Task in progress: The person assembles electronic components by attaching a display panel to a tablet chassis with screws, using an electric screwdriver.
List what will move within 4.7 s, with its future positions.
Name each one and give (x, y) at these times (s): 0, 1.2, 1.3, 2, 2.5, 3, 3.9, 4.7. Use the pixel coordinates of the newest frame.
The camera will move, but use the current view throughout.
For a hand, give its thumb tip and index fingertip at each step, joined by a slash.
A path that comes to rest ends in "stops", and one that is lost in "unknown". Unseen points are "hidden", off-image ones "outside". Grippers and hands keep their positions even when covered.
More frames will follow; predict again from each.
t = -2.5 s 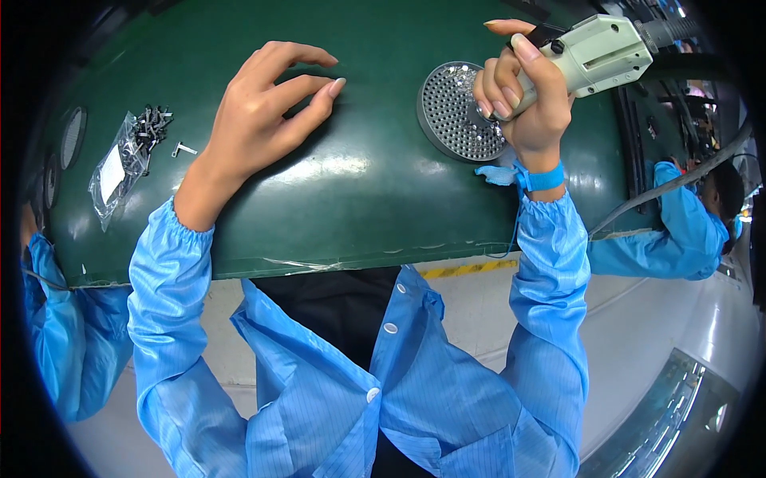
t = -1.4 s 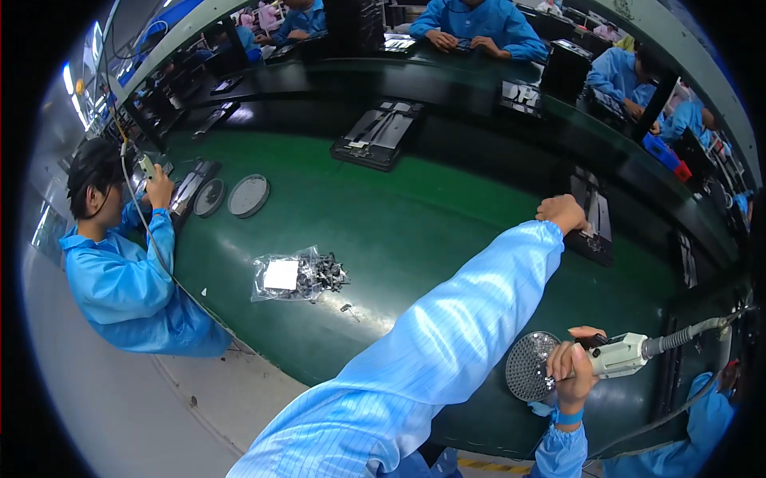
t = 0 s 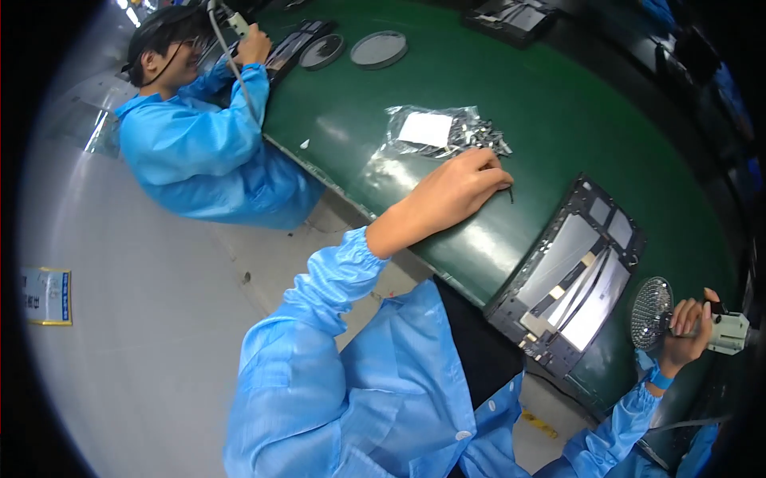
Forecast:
pale green electric screwdriver: (722, 332) (721, 277) (708, 227) (690, 219) (674, 214) (677, 211) (682, 207) (711, 295)
open black tablet chassis: (569, 275) (562, 322) (562, 321) (552, 322) (552, 326) (555, 326) (554, 319) (588, 116)
small metal bracket: (511, 192) (580, 228) (581, 227) hidden hidden hidden hidden hidden
left hand: (502, 187)/(513, 177) (577, 220)/(575, 221) (576, 223)/(575, 227) (581, 226)/(581, 232) (580, 227)/(580, 235) (583, 230)/(585, 233) (567, 228)/(563, 215) (548, 136)/(556, 109)
right hand: (710, 312)/(706, 287) (698, 253)/(680, 227) (674, 201)/(646, 179) unknown

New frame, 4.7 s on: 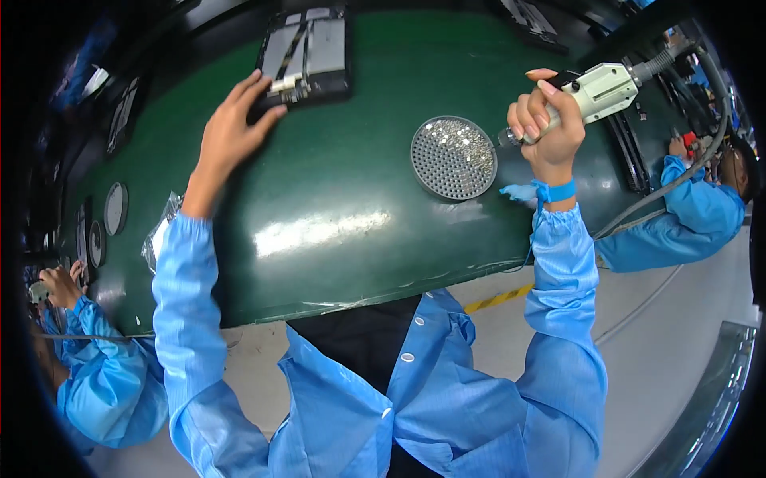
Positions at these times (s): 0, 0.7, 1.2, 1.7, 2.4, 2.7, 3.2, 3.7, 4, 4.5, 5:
pale green electric screwdriver: (595, 93) (569, 101) (560, 99) (556, 90) (517, 97) (525, 97) (523, 102) (519, 100) (519, 101) (568, 73) (571, 74)
open black tablet chassis: (306, 54) (194, 103) stops
left hand: (286, 112)/(274, 80) (326, 154)/(325, 141) (325, 152)/(321, 146) (405, 195)/(405, 170) (411, 197)/(408, 187) (410, 199)/(405, 188) (409, 201)/(406, 189) (411, 202)/(409, 188) (414, 204)/(412, 187) (436, 204)/(447, 183) (390, 173)/(419, 158)
right hand: (551, 86)/(530, 75) (510, 109)/(486, 102) (507, 107)/(475, 96) (509, 101)/(464, 83) (477, 108)/(406, 92) (473, 106)/(408, 100) (472, 115)/(406, 100) (469, 119)/(405, 98) (469, 120)/(410, 97) (515, 84)/(469, 64) (507, 94)/(473, 77)

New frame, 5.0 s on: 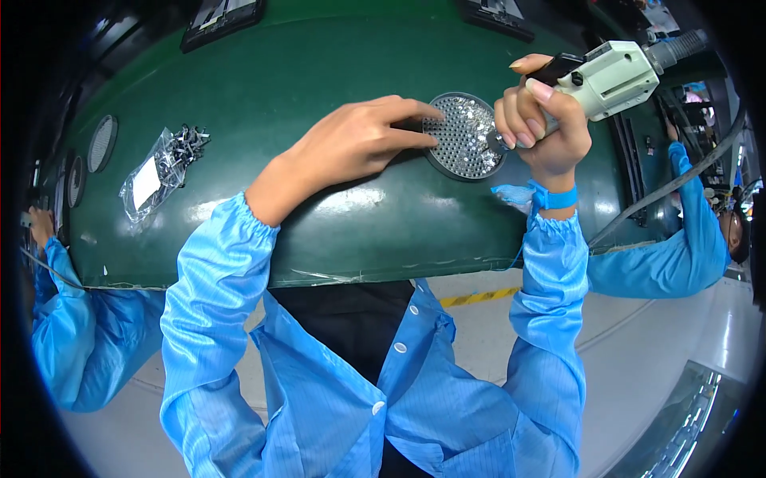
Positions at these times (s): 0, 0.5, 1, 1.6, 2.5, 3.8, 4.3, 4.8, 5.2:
pale green electric screwdriver: (607, 81) (612, 83) (608, 79) (609, 89) (614, 103) (612, 99) (621, 97) stops
open black tablet chassis: (494, 14) (494, 14) (494, 14) (494, 14) (494, 14) outside (370, 207) stops
small metal bracket: hidden hidden hidden hidden hidden hidden hidden (195, 159) (212, 92)
left hand: (404, 143)/(438, 134) (364, 44)/(393, 14) (272, 45)/(293, 11) (170, 104)/(186, 62) unknown
right hand: (544, 86)/(514, 63) (549, 87)/(516, 62) (545, 90)/(517, 66) (553, 93)/(523, 67) (550, 111)/(531, 91) (564, 102)/(546, 81) (575, 97)/(552, 73) stops

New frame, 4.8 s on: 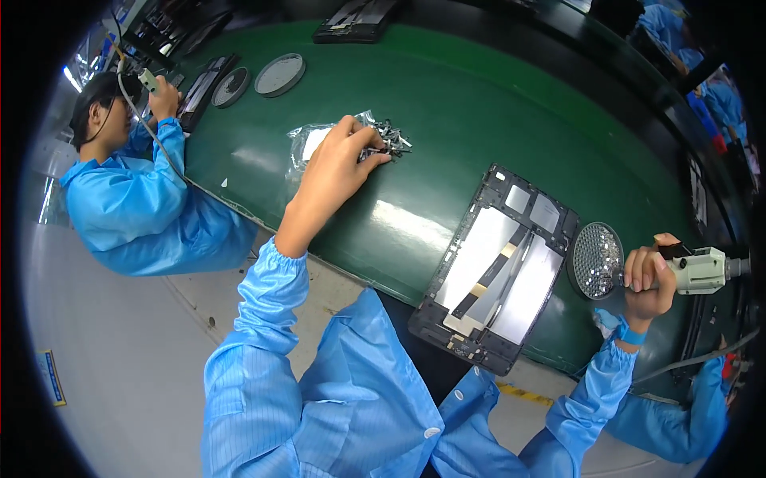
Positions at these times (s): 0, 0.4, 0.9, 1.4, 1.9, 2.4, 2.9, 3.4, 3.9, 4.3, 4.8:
pale green electric screwdriver: (694, 271) (695, 274) (696, 274) (698, 274) (697, 272) (694, 269) (654, 219) (625, 249) (613, 248) (615, 226) (613, 212)
open black tablet chassis: (498, 270) (498, 270) (500, 268) (501, 269) (501, 269) (504, 305) (491, 312) (481, 311) stops
small metal bracket: (385, 151) (436, 123) (501, 164) (495, 159) (504, 166) (507, 202) (517, 212) (520, 218) (520, 221) hidden hidden
left hand: (386, 160)/(376, 147) (439, 130)/(435, 121) (500, 169)/(498, 157) (496, 165)/(493, 157) (500, 175)/(501, 162) (502, 201)/(503, 199) (512, 209)/(519, 207) (512, 213)/(519, 211) stops

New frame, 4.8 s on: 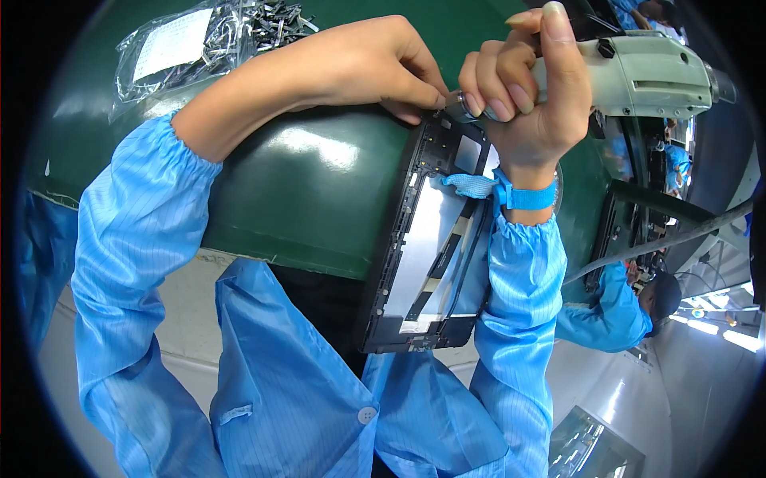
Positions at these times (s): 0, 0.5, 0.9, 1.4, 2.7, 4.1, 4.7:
pale green electric screwdriver: (640, 75) (627, 70) (610, 72) (574, 49) (641, 200) (638, 198) (639, 192)
open black tablet chassis: (433, 237) (434, 240) (432, 238) (432, 240) outside stops
left hand: (439, 104)/(438, 102) (431, 101)/(428, 104) (431, 100)/(426, 104) (391, 353)/(402, 285) (460, 65)/(479, 51) (466, 88)/(475, 77) (528, 20)/outside
right hand: (553, 19)/(509, 17) (529, 3)/(518, 33) (527, 5)/(522, 31) (518, 2)/(502, 7) (613, 175)/(604, 160) (608, 173)/(598, 152) (612, 169)/(608, 147)

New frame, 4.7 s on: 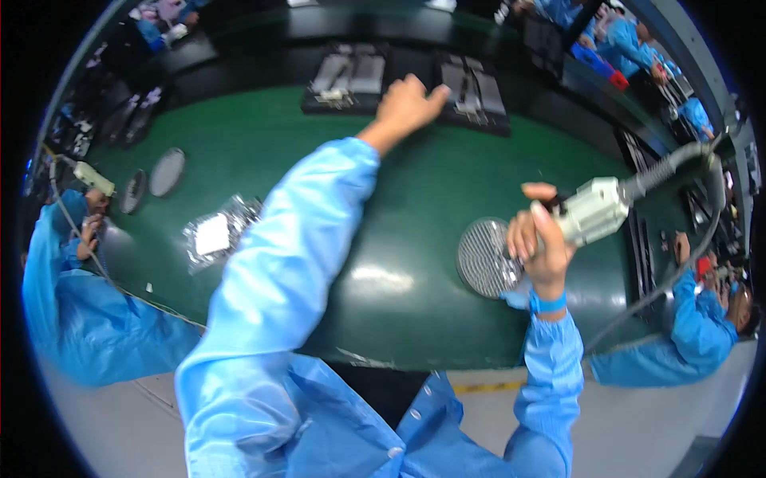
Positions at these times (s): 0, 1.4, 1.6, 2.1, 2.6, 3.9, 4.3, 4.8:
pale green electric screwdriver: (589, 213) (597, 211) (596, 212) (597, 213) (596, 213) (431, 205) (430, 237) (410, 236)
open black tablet chassis: (474, 93) (474, 93) (474, 93) (474, 93) (474, 93) (448, 332) (462, 338) (465, 336)
small metal bracket: hidden hidden hidden (319, 189) (341, 193) (378, 256) (382, 267) hidden
left hand: (448, 98)/(415, 88) (260, 193)/(244, 198) (275, 193)/(251, 195) (313, 192)/(318, 180) (332, 205)/(337, 196) (367, 260)/(377, 255) (376, 270)/(385, 261) (375, 268)/(384, 261)
right hand: (539, 210)/(529, 188) (556, 203)/(540, 187) (557, 205)/(541, 187) (553, 208)/(539, 191) (552, 208)/(536, 190) (374, 208)/(349, 204) (390, 219)/(361, 214) (371, 215)/(340, 198)

